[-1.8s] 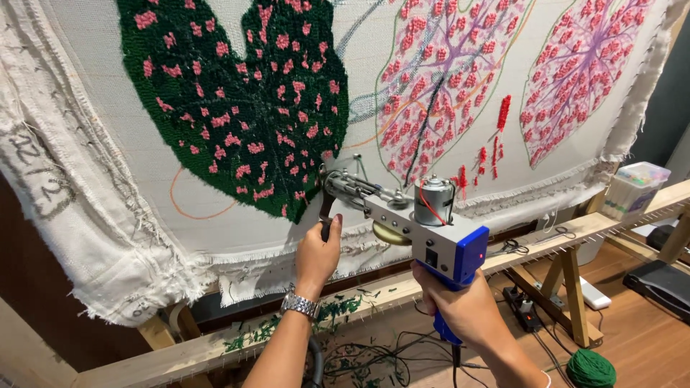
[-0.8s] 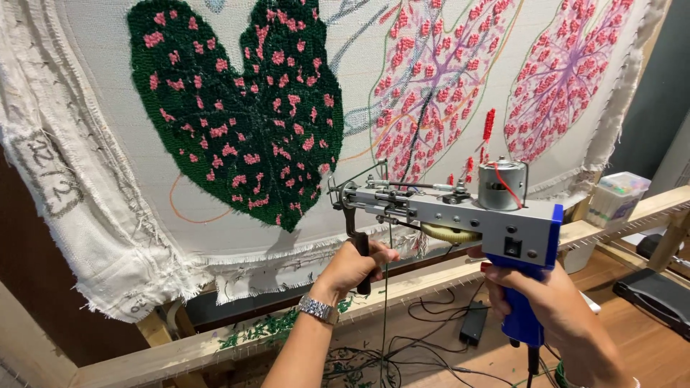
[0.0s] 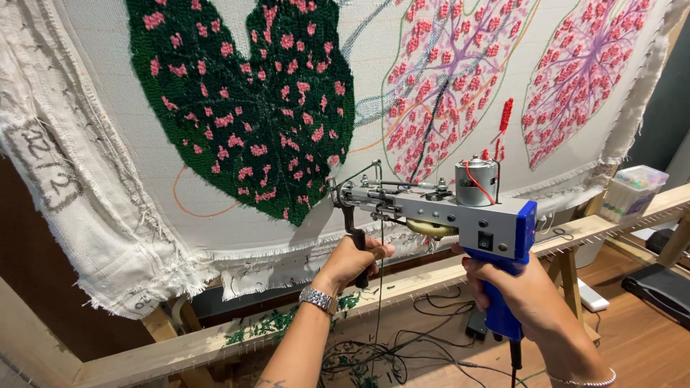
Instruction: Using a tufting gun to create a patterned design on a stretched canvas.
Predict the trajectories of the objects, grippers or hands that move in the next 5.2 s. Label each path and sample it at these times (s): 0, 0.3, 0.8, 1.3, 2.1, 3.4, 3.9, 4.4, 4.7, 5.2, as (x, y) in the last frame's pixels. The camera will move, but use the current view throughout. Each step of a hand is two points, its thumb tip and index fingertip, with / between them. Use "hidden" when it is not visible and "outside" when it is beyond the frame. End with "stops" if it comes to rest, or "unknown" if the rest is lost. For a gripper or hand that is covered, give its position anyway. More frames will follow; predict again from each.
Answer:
blue and silver tufting gun: (460, 219) (455, 220) (434, 219) (428, 232) (418, 228) (464, 215) (460, 214) (451, 215) (420, 220) (418, 219)
left hand: (392, 250)/(386, 255) (391, 248)/(386, 253) (384, 237)/(383, 242) (375, 229)/(372, 229) (371, 225)/(365, 219) (390, 240)/(391, 240) (386, 237)/(391, 242) (382, 235)/(385, 239) (372, 224)/(371, 228) (367, 221)/(366, 219)
right hand: (472, 265)/(461, 250) (468, 265)/(459, 253) (446, 265)/(441, 257) (434, 272)/(438, 267) (422, 266)/(421, 262) (475, 263)/(468, 250) (472, 257)/(461, 245) (460, 262)/(452, 247) (426, 264)/(426, 263) (423, 261)/(417, 258)

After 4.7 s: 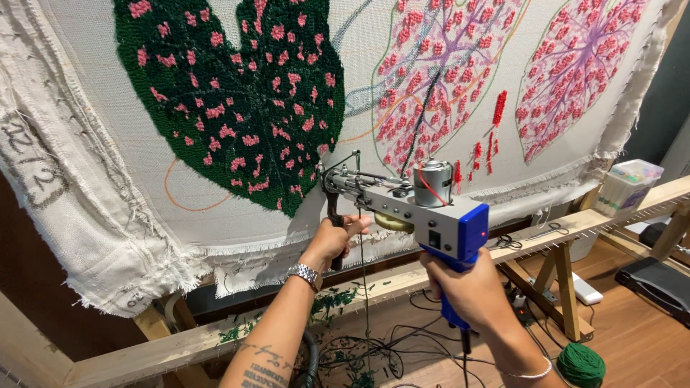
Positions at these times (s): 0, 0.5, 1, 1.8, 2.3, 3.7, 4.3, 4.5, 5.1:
blue and silver tufting gun: (417, 216) (415, 214) (416, 217) (397, 227) (417, 220) (512, 189) (494, 200) (490, 200) (497, 198)
left hand: (369, 220)/(368, 223) (363, 216)/(363, 215) (364, 214)/(363, 210) (353, 222)/(348, 211) (361, 213)/(367, 204) (323, 184)/(318, 180) (331, 200)/(329, 201) (322, 189)/(316, 183) (314, 185)/(306, 181)
right hand: (423, 260)/(424, 259) (420, 257)/(414, 253) (419, 257)/(415, 253) (428, 271)/(430, 252) (436, 264)/(438, 239) (527, 243)/(511, 223) (515, 250)/(503, 233) (510, 250)/(496, 232) (515, 248)/(502, 233)

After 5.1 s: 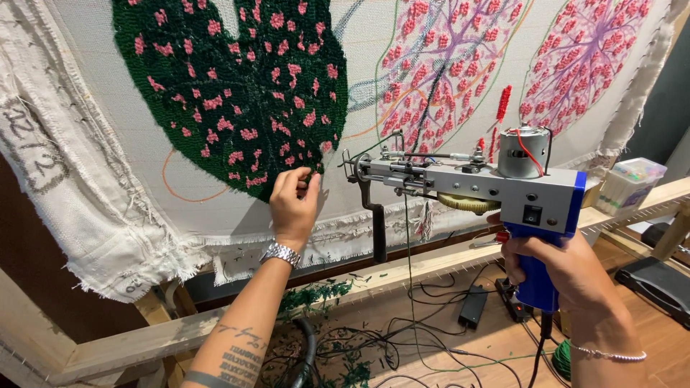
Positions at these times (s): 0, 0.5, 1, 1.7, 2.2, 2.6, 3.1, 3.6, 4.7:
blue and silver tufting gun: (498, 191) (494, 195) (492, 195) (491, 195) (492, 198) (505, 196) (502, 198) (476, 212) (456, 151)
left hand: (316, 176)/(309, 172) (304, 170)/(303, 172) (321, 173)/(315, 170) (319, 190)/(320, 184) (395, 223)/(400, 214) (400, 228)/(404, 234) (399, 234)/(400, 238) (393, 217)/(398, 223) (353, 191)/(360, 192)
right hand: (514, 241)/(502, 226) (512, 243)/(503, 227) (512, 242)/(500, 224) (514, 245)/(497, 224) (514, 249)/(505, 239) (524, 251)/(517, 238) (524, 250)/(517, 236) (492, 261)/(493, 249) (505, 251)/(498, 218)

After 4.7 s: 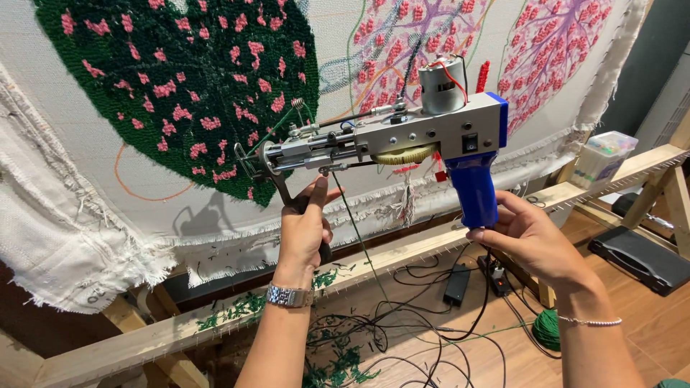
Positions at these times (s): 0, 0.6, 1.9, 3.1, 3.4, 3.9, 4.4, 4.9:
blue and silver tufting gun: (426, 133) (424, 130) (477, 185) (440, 190) (437, 190) (416, 192) (392, 208) (393, 211)
left hand: (321, 180)/(330, 180) (318, 179)/(328, 176) (375, 216)/(380, 215) (356, 205)/(349, 209) (354, 203)/(350, 209) (331, 201)/(338, 211) (319, 200)/(320, 217) (310, 198)/(303, 218)
right hand: (478, 232)/(471, 199) (484, 232)/(472, 203) (487, 231)/(474, 225) (448, 232)/(446, 223) (445, 231)/(443, 221) (423, 234)/(424, 226) (397, 246)/(402, 231) (397, 257)/(394, 245)

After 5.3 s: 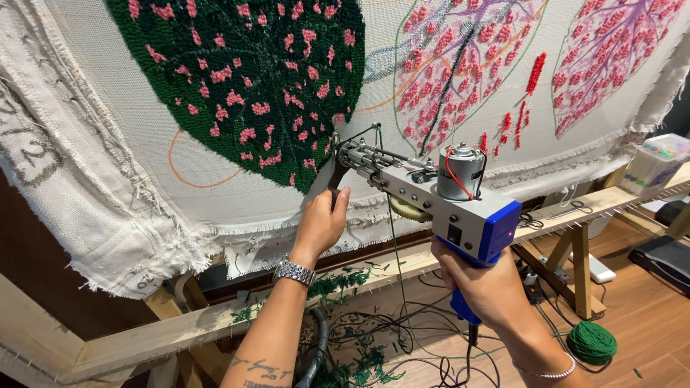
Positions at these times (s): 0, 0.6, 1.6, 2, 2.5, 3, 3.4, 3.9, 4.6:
blue and silver tufting gun: (436, 207) (458, 213) (444, 203) (444, 201) (447, 198) (440, 192) (435, 193) (455, 189) (468, 183)
left hand: (348, 189)/(337, 214) (357, 197)/(349, 217) (348, 188)/(335, 210) (347, 185)/(334, 210) (348, 183)/(334, 206) (357, 184)/(356, 202) (354, 183)/(353, 201) (359, 185)/(360, 201) (364, 179)/(364, 192)
right hand: (441, 257)/(440, 248) (462, 260)/(460, 246) (448, 247)/(446, 243) (449, 246)/(446, 240) (450, 242)/(446, 234) (456, 240)/(462, 210) (453, 242)/(459, 207) (468, 231)/(474, 222) (477, 229)/(474, 214)

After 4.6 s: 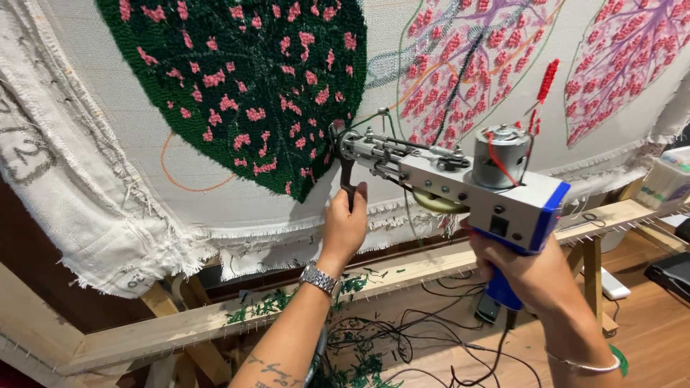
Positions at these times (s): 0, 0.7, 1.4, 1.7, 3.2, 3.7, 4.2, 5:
blue and silver tufting gun: (472, 196) (556, 175) (606, 153) (599, 158) (554, 210) (554, 208) (510, 195) (497, 195)
left hand: (366, 188)/(366, 201) (415, 188)/(409, 181) (558, 310)/(547, 306) (547, 306)/(544, 304) (431, 240)/(434, 244) (427, 248)/(428, 248) (406, 213)/(396, 221) (397, 210)/(386, 218)
right hand: (480, 244)/(478, 229) (564, 233)/(550, 219) (610, 222)/(566, 203) (602, 225)/(556, 209) (581, 271)/(556, 251) (580, 268)/(555, 249) (527, 247)/(525, 238) (507, 249)/(502, 242)

